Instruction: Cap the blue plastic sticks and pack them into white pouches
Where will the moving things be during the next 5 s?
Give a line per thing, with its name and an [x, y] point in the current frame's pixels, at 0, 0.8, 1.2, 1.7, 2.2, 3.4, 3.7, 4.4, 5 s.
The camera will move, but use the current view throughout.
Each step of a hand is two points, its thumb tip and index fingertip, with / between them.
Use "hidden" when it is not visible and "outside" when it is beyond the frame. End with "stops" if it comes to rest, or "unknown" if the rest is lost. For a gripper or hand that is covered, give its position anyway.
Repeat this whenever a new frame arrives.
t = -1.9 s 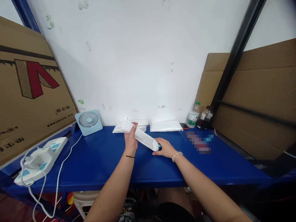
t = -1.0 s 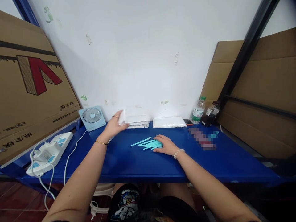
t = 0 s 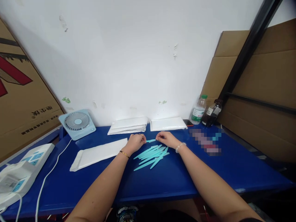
left hand: [145, 141]/[145, 142] [149, 148]/[147, 149] [144, 143]/[143, 141] [149, 148]/[148, 148] [149, 149]/[146, 147] [142, 144]/[141, 144] [145, 147]/[143, 144] [142, 143]/[140, 141] [147, 143]/[145, 148]
right hand: [156, 139]/[155, 140] [154, 147]/[155, 147] [160, 140]/[162, 140] [160, 146]/[161, 145] [164, 151]/[164, 148] [165, 141]/[165, 141] [162, 151]/[163, 149] [166, 146]/[167, 144] [163, 145]/[164, 145]

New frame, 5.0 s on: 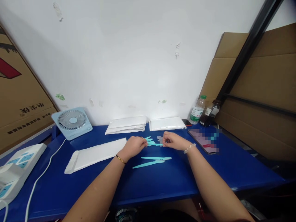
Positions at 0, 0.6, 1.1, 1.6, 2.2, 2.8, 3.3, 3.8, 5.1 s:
blue plastic stick: [148, 164] [148, 164] [148, 164] [152, 150] [146, 134] [149, 138] [151, 145] [150, 155] [150, 155]
blue plastic stick: [156, 158] [156, 156] [145, 143] hidden hidden hidden hidden hidden hidden
clear plastic cap: hidden hidden hidden [161, 148] [161, 132] [159, 134] [158, 141] [161, 154] [161, 154]
left hand: [147, 143]/[145, 148] [153, 158]/[151, 157] [145, 147]/[143, 143] [150, 152]/[148, 153] [145, 135]/[147, 139] [149, 140]/[148, 144] [152, 147]/[151, 150] [144, 146]/[143, 147] [148, 143]/[148, 145]
right hand: [164, 145]/[165, 145] [165, 157]/[165, 155] [164, 140]/[164, 139] [159, 150]/[159, 148] [164, 134]/[163, 130] [162, 131]/[162, 134] [158, 140]/[159, 142] [169, 153]/[168, 151] [158, 140]/[158, 141]

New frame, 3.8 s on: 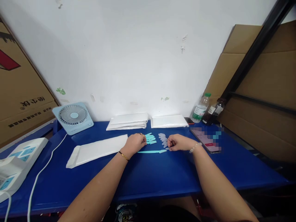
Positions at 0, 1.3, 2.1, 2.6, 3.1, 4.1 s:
left hand: [145, 143]/[145, 143] [150, 140]/[149, 142] [150, 138]/[147, 140] [150, 139]/[147, 142] [150, 139]/[147, 142] [149, 146]/[149, 148]
right hand: [171, 150]/[170, 148] [160, 137]/[160, 139] [164, 135]/[164, 134] [164, 136]/[164, 135] [164, 137]/[163, 136] [164, 146]/[163, 145]

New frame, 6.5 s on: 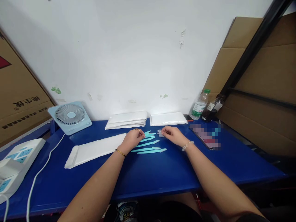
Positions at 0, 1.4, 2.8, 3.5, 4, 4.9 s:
blue plastic stick: hidden [149, 142] [152, 157] stops
left hand: [144, 136]/[144, 138] [146, 142]/[144, 143] [144, 138]/[143, 137] [143, 136]/[143, 139] [147, 140]/[146, 140] [141, 134]/[141, 136]

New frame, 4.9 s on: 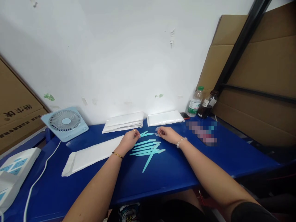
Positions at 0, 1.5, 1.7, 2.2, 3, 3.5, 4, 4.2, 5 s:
right hand: [161, 135]/[158, 135] [157, 136]/[156, 135] [156, 136]/[156, 136] [153, 136]/[153, 137] [154, 138]/[153, 138] [160, 131]/[157, 131] [156, 135]/[154, 134] stops

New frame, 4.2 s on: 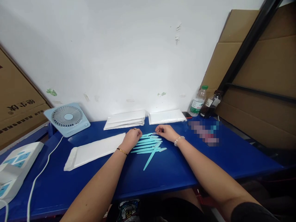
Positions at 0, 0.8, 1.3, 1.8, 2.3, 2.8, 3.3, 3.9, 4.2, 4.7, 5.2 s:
white padded pouch: [95, 150] [95, 150] [95, 150] [95, 150] [95, 150] [95, 150] [95, 150] [130, 164] [133, 163] [143, 159] [140, 163]
bunch of blue plastic sticks: [148, 144] [148, 144] [148, 144] [151, 148] [158, 155] [161, 159] [182, 161] [186, 149] stops
left hand: [140, 135]/[142, 136] [139, 138]/[141, 138] [141, 138]/[142, 138] [148, 155]/[147, 146] [155, 159]/[152, 154] [171, 164]/[170, 162] [167, 185]/[162, 163] [123, 167]/[118, 143] [135, 186]/[152, 150] [162, 167]/[165, 149] [161, 173]/[166, 146]
right hand: [157, 133]/[156, 132] [157, 133]/[155, 131] [154, 136]/[153, 133] [154, 155]/[151, 146] [160, 162]/[155, 152] [156, 161]/[153, 154] [172, 158]/[170, 168] [181, 143]/[178, 151] [183, 143]/[180, 150] [184, 141]/[180, 147] [183, 143]/[181, 147]

